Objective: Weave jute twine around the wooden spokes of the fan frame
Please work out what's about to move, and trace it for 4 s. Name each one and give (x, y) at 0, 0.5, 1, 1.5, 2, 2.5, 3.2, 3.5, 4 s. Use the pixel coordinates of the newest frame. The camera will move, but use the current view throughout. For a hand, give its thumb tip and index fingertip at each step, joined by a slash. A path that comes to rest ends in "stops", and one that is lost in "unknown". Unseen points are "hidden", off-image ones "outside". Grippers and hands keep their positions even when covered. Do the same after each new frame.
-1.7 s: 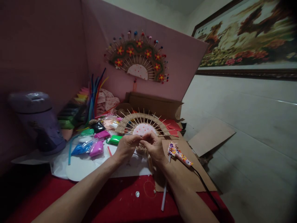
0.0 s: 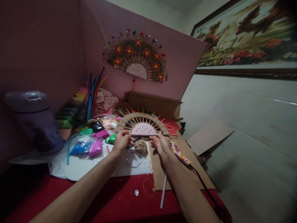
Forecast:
jute-woven fan frame with wooden spokes and pink dotted center: (143, 125) (143, 124) (145, 121) (149, 118) (152, 120) (148, 122) (151, 121) (153, 121) (150, 121)
left hand: (132, 136)/(130, 132) (134, 133)/(132, 129) (137, 130)/(135, 129) (137, 130)/(137, 128) (134, 128)/(132, 134) (130, 125)/(129, 122) (148, 152)/(148, 157) (146, 149)/(148, 152) (130, 128)/(129, 125)
right hand: (159, 131)/(158, 133) (155, 132)/(155, 134) (152, 133)/(154, 134) (152, 129)/(149, 133) (151, 130)/(152, 133) (147, 132)/(146, 135) (150, 130)/(151, 134) (153, 128)/(154, 132) (150, 130)/(150, 135)

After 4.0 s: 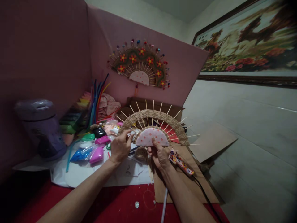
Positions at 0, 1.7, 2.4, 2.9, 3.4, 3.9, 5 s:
jute-woven fan frame with wooden spokes and pink dotted center: (152, 130) (160, 128) (161, 128) (162, 128) (161, 128) (160, 128) (164, 127)
right hand: (152, 138)/(152, 142) (161, 135)/(160, 138) (161, 135)/(161, 138) (164, 135)/(162, 137) unknown

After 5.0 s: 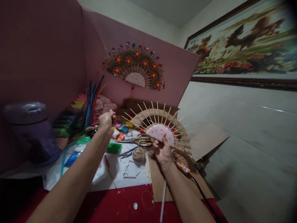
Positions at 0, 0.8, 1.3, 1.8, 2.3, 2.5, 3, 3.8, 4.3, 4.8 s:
left hand: (115, 109)/(114, 114) (123, 122)/(123, 124) unknown

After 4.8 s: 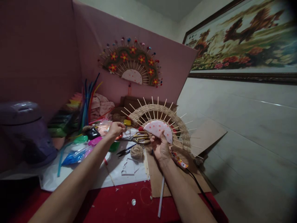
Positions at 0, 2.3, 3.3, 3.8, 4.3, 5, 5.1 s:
jute-woven fan frame with wooden spokes and pink dotted center: (159, 123) (161, 122) (168, 122) (166, 121) (164, 121) (152, 123) (147, 120)
left hand: (128, 130)/(125, 128) (126, 130)/(125, 128) (112, 104)/(111, 111) (104, 101)/(101, 101) (122, 112)/(117, 113) (148, 128)/(149, 130) (143, 124)/(145, 124)
right hand: (162, 130)/(159, 131) (166, 129)/(159, 131) (171, 129)/(165, 130) unknown

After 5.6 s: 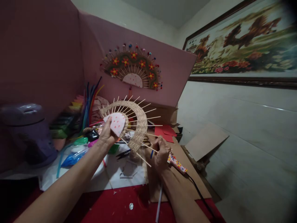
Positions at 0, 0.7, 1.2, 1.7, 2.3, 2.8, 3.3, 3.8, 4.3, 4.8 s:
jute-woven fan frame with wooden spokes and pink dotted center: (121, 118) (115, 118) (117, 119) (113, 119) (110, 117) (108, 117) (109, 117) (109, 117) (112, 117) (121, 108)
left hand: (112, 118)/(117, 115) (103, 119)/(109, 117) (111, 122)/(116, 122) (117, 127)/(116, 123) (115, 125)/(114, 124) (113, 124)/(112, 123) (116, 127)/(114, 125) (118, 129)/(116, 125) (121, 129)/(118, 122) (127, 117)/(126, 114)
right hand: (157, 138)/(155, 144) (153, 137)/(151, 135) (142, 143)/(139, 143) (143, 145)/(142, 146) (141, 145)/(140, 142) (140, 145)/(139, 143) (145, 149)/(144, 150) (149, 149)/(148, 152) (146, 154)/(143, 154) (150, 149)/(147, 147)

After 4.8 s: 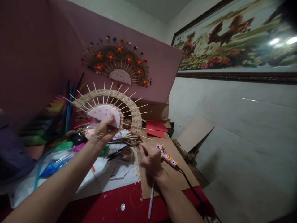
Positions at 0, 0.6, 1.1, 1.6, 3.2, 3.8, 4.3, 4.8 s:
jute-woven fan frame with wooden spokes and pink dotted center: (108, 107) (112, 113) (108, 111) (116, 114) (116, 115) (125, 118) (121, 115) (114, 112)
left hand: (114, 117)/(113, 114) (118, 121)/(118, 117) (116, 120)/(115, 115) (121, 123)/(122, 117) (119, 125)/(120, 120) (123, 128)/(128, 122) (122, 123)/(124, 121) (122, 121)/(121, 119)
right hand: (140, 148)/(138, 146) (148, 141)/(146, 141) (154, 141)/(152, 141) (148, 141)/(146, 143) (155, 139)/(153, 139) (148, 141)/(146, 141) (146, 140)/(144, 141) unknown

